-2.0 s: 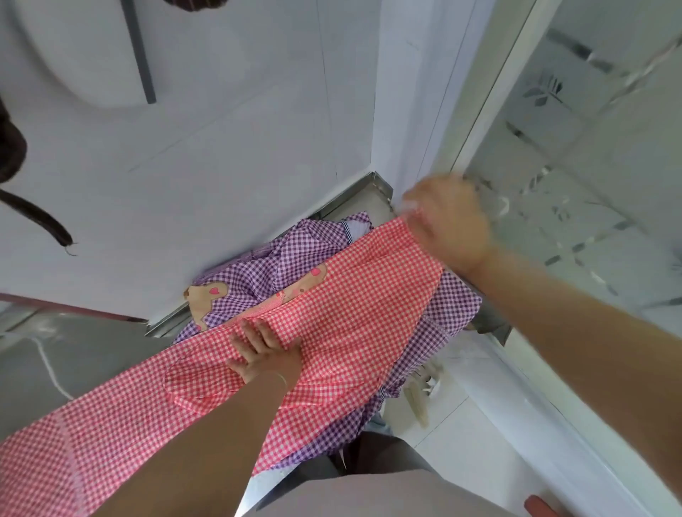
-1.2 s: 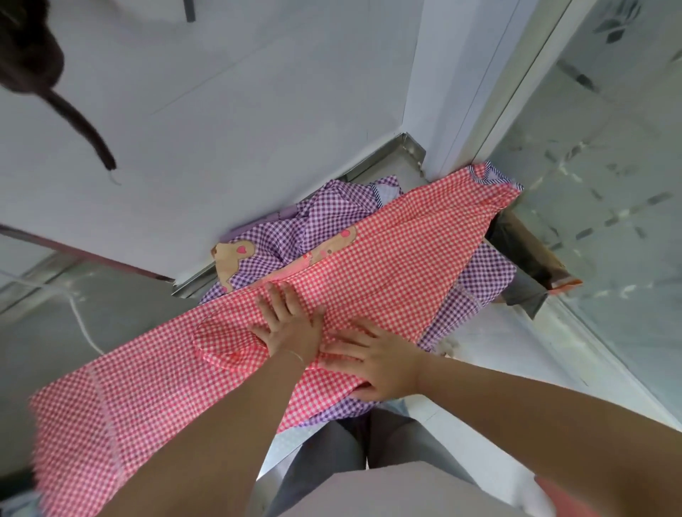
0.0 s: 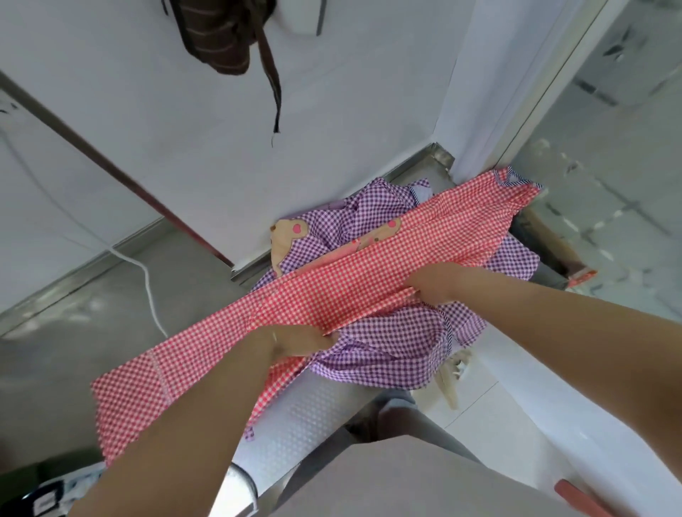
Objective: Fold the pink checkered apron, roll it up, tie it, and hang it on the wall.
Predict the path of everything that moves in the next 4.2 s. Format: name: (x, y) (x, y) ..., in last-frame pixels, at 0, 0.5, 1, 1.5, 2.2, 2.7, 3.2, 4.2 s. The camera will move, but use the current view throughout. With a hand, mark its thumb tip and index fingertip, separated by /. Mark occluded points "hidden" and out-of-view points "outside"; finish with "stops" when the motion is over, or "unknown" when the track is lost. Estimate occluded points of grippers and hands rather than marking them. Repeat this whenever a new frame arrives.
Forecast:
pink checkered apron: (320, 293) (332, 291) (336, 282) (344, 274) (359, 288) (346, 307) (331, 314) (327, 319)
left hand: (342, 338)/(328, 324) (313, 280)/(304, 281) (289, 269)/(287, 277) (312, 251)/(301, 257) (348, 259)/(336, 274) (338, 274)/(339, 279) (273, 356)/(264, 337) (254, 352)/(237, 332)
right hand: (413, 291)/(399, 285) (381, 257)/(378, 251) (375, 242)/(388, 245) (363, 233)/(388, 238) (383, 234)/(397, 234) (355, 289)/(347, 270) (344, 303)/(343, 276) (328, 319)/(340, 276)

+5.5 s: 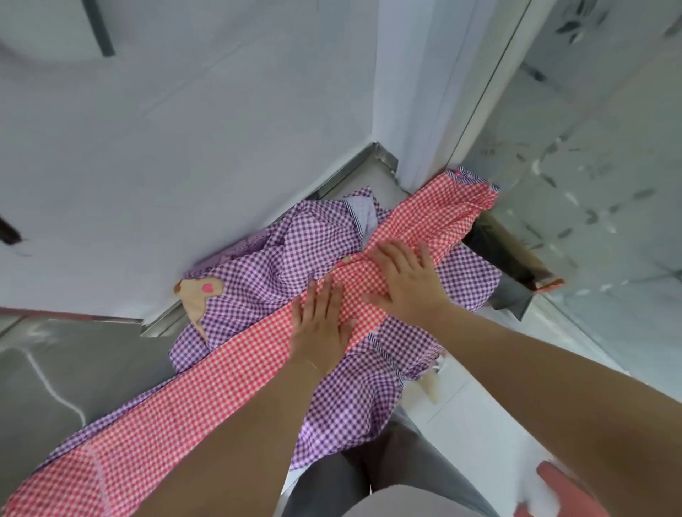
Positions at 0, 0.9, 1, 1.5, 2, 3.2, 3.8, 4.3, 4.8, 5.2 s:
pink checkered apron: (298, 325) (311, 324) (311, 323) (321, 311) (292, 340) (270, 361) (265, 368) (300, 344) (331, 317) (339, 314)
left hand: (352, 315)/(333, 280) (352, 311)/(334, 281) (353, 310)/(335, 280) (353, 311)/(335, 280) (302, 334)/(295, 308) (136, 484)/(150, 477) (69, 509)/(83, 492) (243, 426)/(216, 386) (206, 409)/(191, 374) (180, 395)/(150, 374)
right hand: (363, 295)/(376, 257) (395, 270)/(388, 284) (392, 264)/(383, 269) (493, 173)/(500, 178) (340, 318)/(341, 304) (158, 458)/(203, 383) (157, 461)/(165, 399) (230, 369)/(224, 377) (260, 397)/(260, 380) (223, 469)/(231, 414)

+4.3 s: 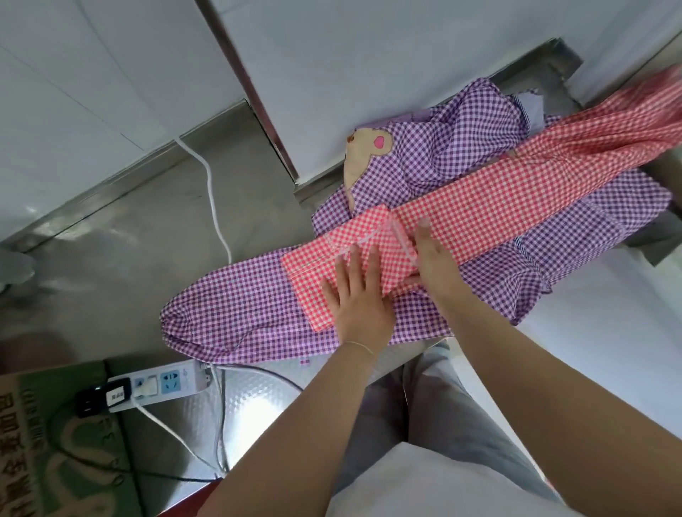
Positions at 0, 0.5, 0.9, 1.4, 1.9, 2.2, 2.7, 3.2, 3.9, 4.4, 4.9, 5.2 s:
pink checkered apron: (480, 211) (503, 198) (502, 202) (514, 202) (555, 185) (563, 180) (555, 182) (537, 191) (530, 184) (522, 192) (525, 195) (551, 175)
left hand: (382, 293)/(367, 249) (356, 267)/(335, 238) (328, 252)/(299, 230) (365, 247)/(368, 256) (447, 256)/(458, 229) (461, 251)/(469, 209) (483, 208)/(435, 191) (499, 262)/(506, 229) (491, 254)/(496, 232) (486, 238)/(503, 219) (409, 255)/(448, 254) (474, 240)/(457, 243)
right hand: (410, 219)/(391, 233) (410, 265)/(405, 254) (356, 328)/(366, 283) (373, 281)/(372, 267) (488, 229)/(454, 235) (484, 230)/(482, 232) (523, 206)/(555, 216) (540, 202)/(568, 206) (532, 176)/(540, 164) (464, 286)/(476, 260) (473, 294)/(480, 277) (499, 251)/(492, 261)

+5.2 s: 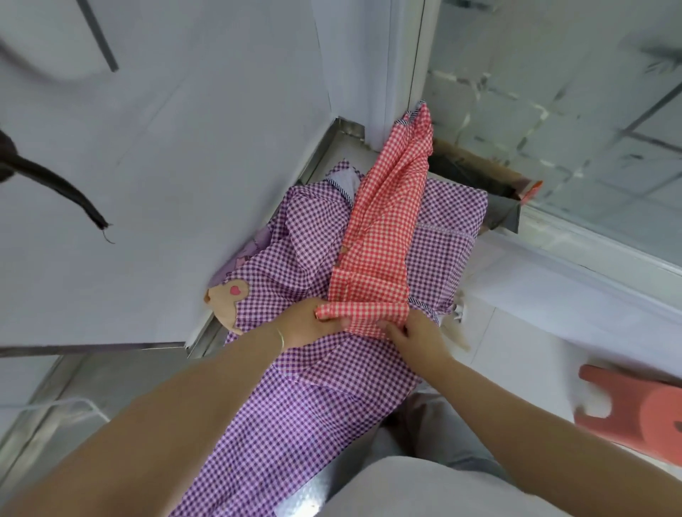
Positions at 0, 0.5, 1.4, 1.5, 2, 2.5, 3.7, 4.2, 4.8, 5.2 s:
pink checkered apron: (382, 235) (383, 226) (391, 213) (390, 211) (384, 209) (396, 235) (401, 213) (397, 206) (402, 192) (408, 188)
left hand: (353, 321)/(345, 327) (349, 277)/(334, 277) (353, 268)/(344, 267) (353, 268)/(340, 265) (354, 257)/(336, 245) (401, 305)/(400, 284) (383, 262)/(385, 244) (369, 224)/(351, 230) (412, 193)/(376, 188) (397, 176)/(388, 188)
right hand: (379, 316)/(384, 320) (378, 314)/(380, 297) (387, 272)/(392, 271) (391, 278)/(391, 268) (393, 288)/(385, 270) (408, 296)/(402, 281) (400, 261)/(400, 255) (394, 261)/(404, 239) (403, 186)/(396, 199) (410, 173)/(403, 176)

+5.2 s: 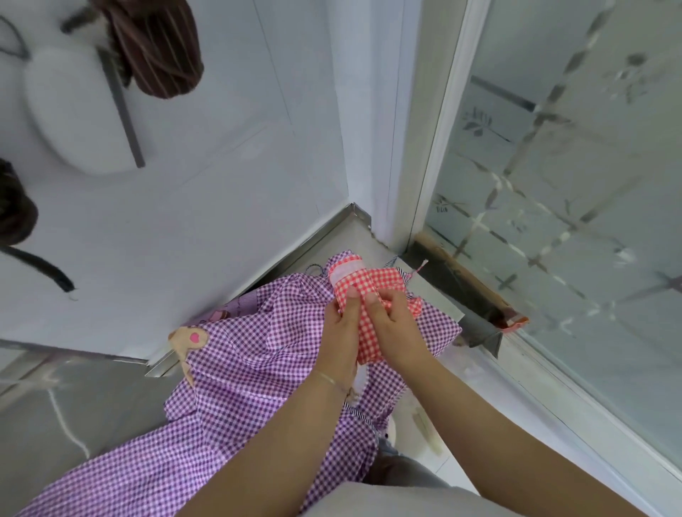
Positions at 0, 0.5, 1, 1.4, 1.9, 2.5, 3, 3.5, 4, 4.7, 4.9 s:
pink checkered apron: (368, 298) (345, 280) (342, 277) (326, 268) (315, 272) (314, 300) (307, 314) (291, 341) (319, 347) (309, 354) (308, 340)
left hand: (356, 288)/(356, 290) (364, 296)/(337, 266) (353, 299)/(350, 253) (335, 286)/(312, 285) (316, 293)/(306, 294) (292, 294)/(294, 300) (287, 310)/(290, 303) (304, 361)/(306, 334) (321, 367)/(317, 353) (298, 324)/(286, 349) (282, 301)/(289, 335)
right hand: (368, 288)/(371, 284) (365, 275)/(360, 276) (358, 253)/(339, 261) (354, 262)/(380, 247) (317, 278)/(359, 246) (321, 279)/(332, 266) (320, 296)/(321, 294) (296, 329)/(306, 321) (351, 250)/(331, 297) (274, 334)/(325, 325) (272, 312)/(320, 304)

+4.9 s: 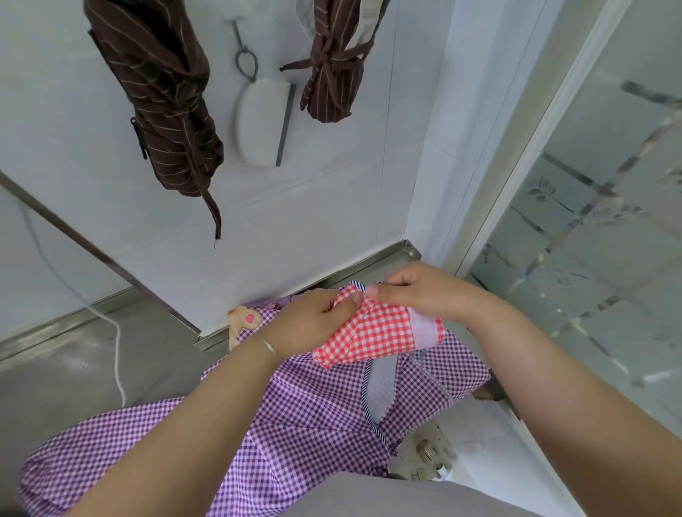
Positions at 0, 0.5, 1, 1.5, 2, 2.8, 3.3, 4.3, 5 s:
pink checkered apron: (375, 328) (366, 330) (373, 327) (367, 326) (363, 318) (356, 317) (363, 323) (391, 315) (345, 288)
left hand: (363, 290)/(355, 324) (352, 290)/(343, 289) (373, 342)/(365, 299) (364, 335)/(356, 296) (360, 333)/(355, 288) (356, 339)/(346, 294) (361, 339)/(355, 294) (389, 335)/(382, 255) (365, 310)/(342, 283)
right hand: (364, 291)/(385, 305) (357, 311)/(390, 307) (368, 300)/(384, 310) (383, 326)/(369, 307) (371, 301)/(377, 294) (389, 288)/(413, 301) (383, 308)/(377, 308) (411, 258)/(376, 274) (381, 297)/(377, 314)

